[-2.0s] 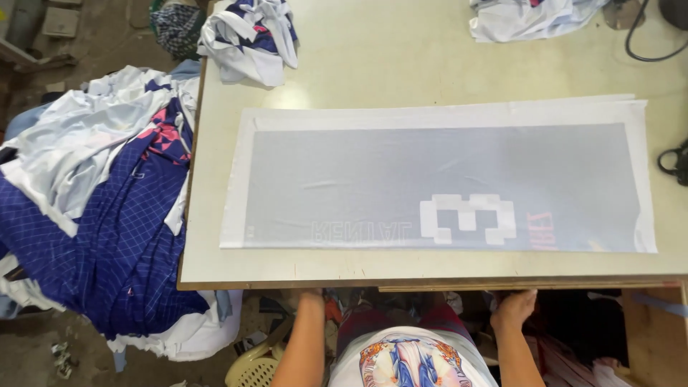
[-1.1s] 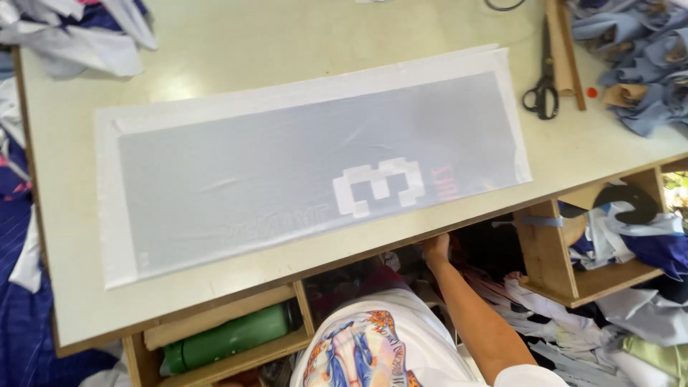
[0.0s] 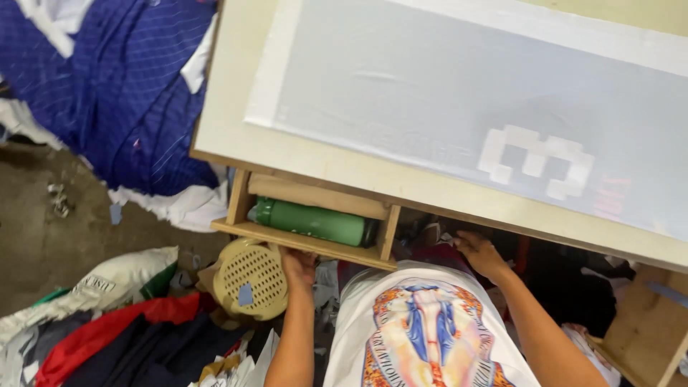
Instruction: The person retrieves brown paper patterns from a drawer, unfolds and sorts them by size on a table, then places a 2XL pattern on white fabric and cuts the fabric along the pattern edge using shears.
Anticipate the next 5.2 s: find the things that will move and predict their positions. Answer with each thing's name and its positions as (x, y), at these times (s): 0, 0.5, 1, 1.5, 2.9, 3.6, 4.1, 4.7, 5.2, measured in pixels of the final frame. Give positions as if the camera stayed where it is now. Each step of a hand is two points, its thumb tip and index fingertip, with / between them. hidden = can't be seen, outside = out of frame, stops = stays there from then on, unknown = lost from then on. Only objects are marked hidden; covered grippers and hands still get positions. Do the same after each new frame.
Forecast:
wooden drawer: (310, 224) (309, 227) (303, 222) (306, 209) (380, 161) stops
bundle of brown paper patterns: (317, 197) (299, 197) (288, 200) (422, 170) (513, 88) (523, 85) (520, 89) (558, 100) (557, 92)
brown paper sleeve pattern marked M: hidden hidden hidden hidden hidden (476, 101) (493, 109) (503, 122) (482, 114)
left hand: (276, 237)/(297, 230) (278, 243)/(298, 240) (280, 252)/(294, 246) (302, 233)/(312, 239) (456, 102)/(459, 97) (446, 107)/(436, 109) (437, 110)/(431, 111) (433, 112)/(430, 113) (424, 100)/(413, 97)
right hand: (456, 240)/(457, 234) (344, 232)/(335, 209) (345, 216)/(321, 191) (430, 207)/(432, 185) (555, 136)/(582, 113) (537, 135)/(584, 104) (600, 133)/(601, 131) (664, 162)/(673, 161) (668, 159)/outside

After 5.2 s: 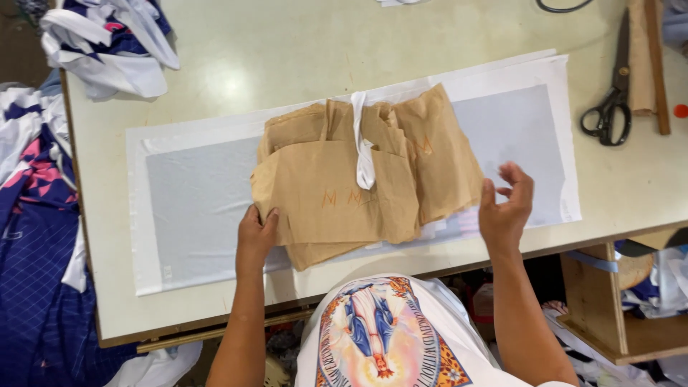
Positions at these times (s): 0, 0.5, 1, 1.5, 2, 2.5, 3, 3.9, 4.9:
bundle of brown paper patterns: (368, 167) (319, 183) stops
brown paper sleeve pattern marked M: (335, 193) (335, 193) (391, 196) (276, 209) (229, 229) stops
brown paper body pattern marked M: hidden hidden (325, 157) (325, 157) (376, 170) (377, 184) (286, 199) (195, 245) (166, 304)
brown paper body pattern marked XS: hidden hidden hidden hidden hidden hidden (402, 154) (362, 168) (422, 165)
white fabric strip: (363, 151) (368, 144) (490, 175) (484, 174) stops
left hand: (275, 211)/(271, 207) (263, 217)/(263, 207) (432, 232)/(437, 222) (199, 224)/(194, 214) (172, 247)/(135, 247) (350, 180)/(346, 175) (191, 230)/(191, 228) (286, 226)/(275, 204) (365, 228)/(361, 210)
right hand: (480, 181)/(499, 166) (390, 167)/(387, 154) (499, 180)/(502, 169) (424, 195)/(445, 169) (452, 181)/(454, 176) (465, 190)/(462, 186) (401, 208)/(402, 189) (364, 180)/(366, 175) (548, 167)/(547, 162)

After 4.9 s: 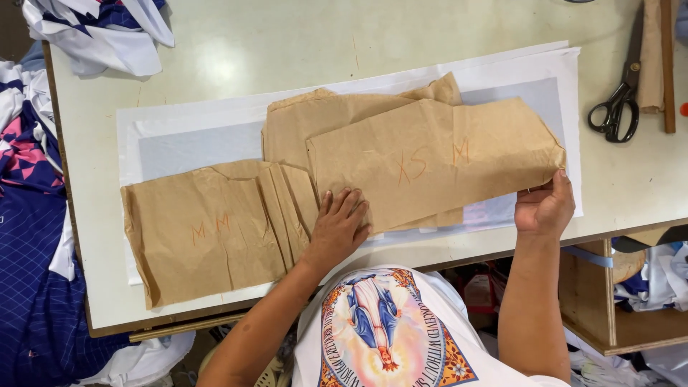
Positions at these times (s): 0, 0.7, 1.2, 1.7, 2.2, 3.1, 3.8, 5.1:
brown paper body pattern marked XS: (432, 163) (319, 182) (205, 222) (198, 233) (53, 251) (53, 251) (53, 251) hidden
brown paper sleeve pattern marked 3XL: (323, 120) (323, 120) (323, 120) (402, 164) (457, 142) (260, 213) (220, 231) (174, 241)
small brown paper sleeve pattern marked XS: hidden hidden hidden hidden (328, 180) (328, 180) (328, 180) (283, 206)
left hand: (368, 224)/(365, 206) (215, 236)/(212, 223) (134, 285)/(140, 268) (279, 242)/(273, 219) (307, 245)/(295, 211) (196, 267)/(195, 262) (134, 276)/(136, 276) (314, 245)/(278, 209)
right hand: (557, 169)/(555, 163) (482, 187)/(481, 181) (420, 185)/(420, 179) (517, 150)/(516, 149) (538, 159)/(547, 152) (353, 171)/(357, 151) (327, 200)/(326, 195) (279, 260)/(270, 235)

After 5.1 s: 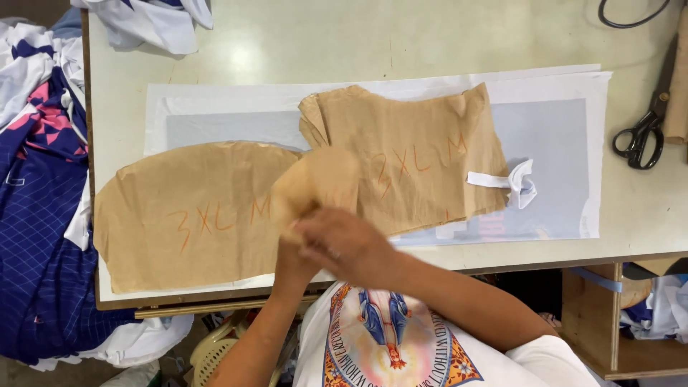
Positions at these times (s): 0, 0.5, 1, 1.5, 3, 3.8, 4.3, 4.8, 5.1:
bundle of brown paper patterns: (409, 158) (409, 158) (405, 160) (401, 163) (226, 201) (194, 202) (200, 204) (208, 203) (208, 203)
small brown paper sleeve pattern marked XS: (317, 191) (221, 220) (217, 221) (217, 221) hidden hidden hidden hidden hidden
brown paper body pattern marked 2XL: hidden hidden hidden hidden (408, 166) (484, 168) (544, 177) (560, 177) (562, 178)
left hand: (335, 235)/(302, 196) (185, 232)/(175, 223) (162, 231)/(121, 231) (330, 221)/(328, 208) (123, 224)/(128, 233) (59, 226)/(66, 221) (71, 220)/(77, 216) (271, 193)/(270, 176) (450, 169)/(430, 147)
right hand: (307, 245)/(301, 218) (453, 144)/(462, 131) (479, 145)/(490, 137) (477, 151)/(492, 145) (443, 197)/(449, 182) (603, 174)/(616, 168) (651, 191)/(641, 187) (639, 194)/(658, 191) (652, 198)/(660, 201)

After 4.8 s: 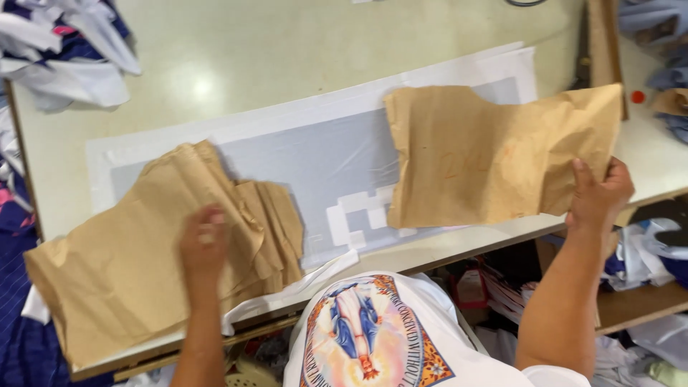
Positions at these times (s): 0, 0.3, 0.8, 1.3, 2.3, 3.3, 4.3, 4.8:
bundle of brown paper patterns: (161, 247) (161, 247) (161, 247) (161, 247) (161, 247) (193, 230) (203, 221) (235, 216)
brown paper body pattern marked 2XL: (500, 158) (488, 163) (461, 172) (380, 136) (377, 76) (377, 65) stops
white and grey printed fabric panel: (328, 177) (328, 177) (328, 177) (328, 177) (328, 177) (328, 177) (328, 177) (320, 190)
left hand: (225, 226)/(221, 210) (398, 169)/(377, 151) (370, 154)/(369, 158) (277, 123)/(276, 123) (179, 188)/(167, 184) (245, 270)/(225, 249) (242, 285)/(231, 256) (168, 280)/(162, 279)
right hand: (574, 160)/(590, 154) (586, 162)/(595, 163) (582, 163)/(580, 164) (504, 103)/(508, 103) (472, 53)/(484, 38) (235, 231)/(238, 203) (260, 228)/(262, 205) (262, 229)/(265, 205)

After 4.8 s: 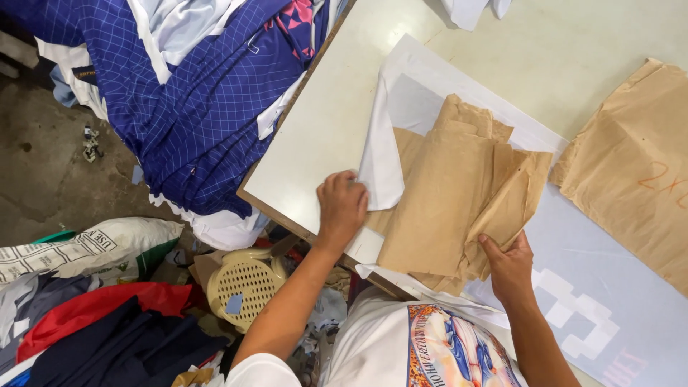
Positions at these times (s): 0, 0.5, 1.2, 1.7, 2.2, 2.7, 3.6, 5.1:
bundle of brown paper patterns: (457, 199) (457, 197) (451, 195) (439, 193) (434, 181) (425, 183) (436, 188) (429, 194)
white and grey printed fabric panel: (554, 253) (555, 249) (555, 241) (568, 245) stops
left hand: (365, 196)/(361, 190) (360, 193)/(358, 191) (299, 188)/(305, 178) (320, 191)/(321, 180) (415, 228)/(401, 186) (392, 212)/(391, 177) (444, 230)/(439, 199) (322, 181)/(301, 165)
right hand: (479, 236)/(497, 218) (476, 237)/(493, 218) (477, 235)/(495, 218) (485, 236)/(501, 220) (437, 226)/(456, 193) (460, 243)/(471, 207) (505, 251)/(516, 234) (525, 253)/(523, 247)

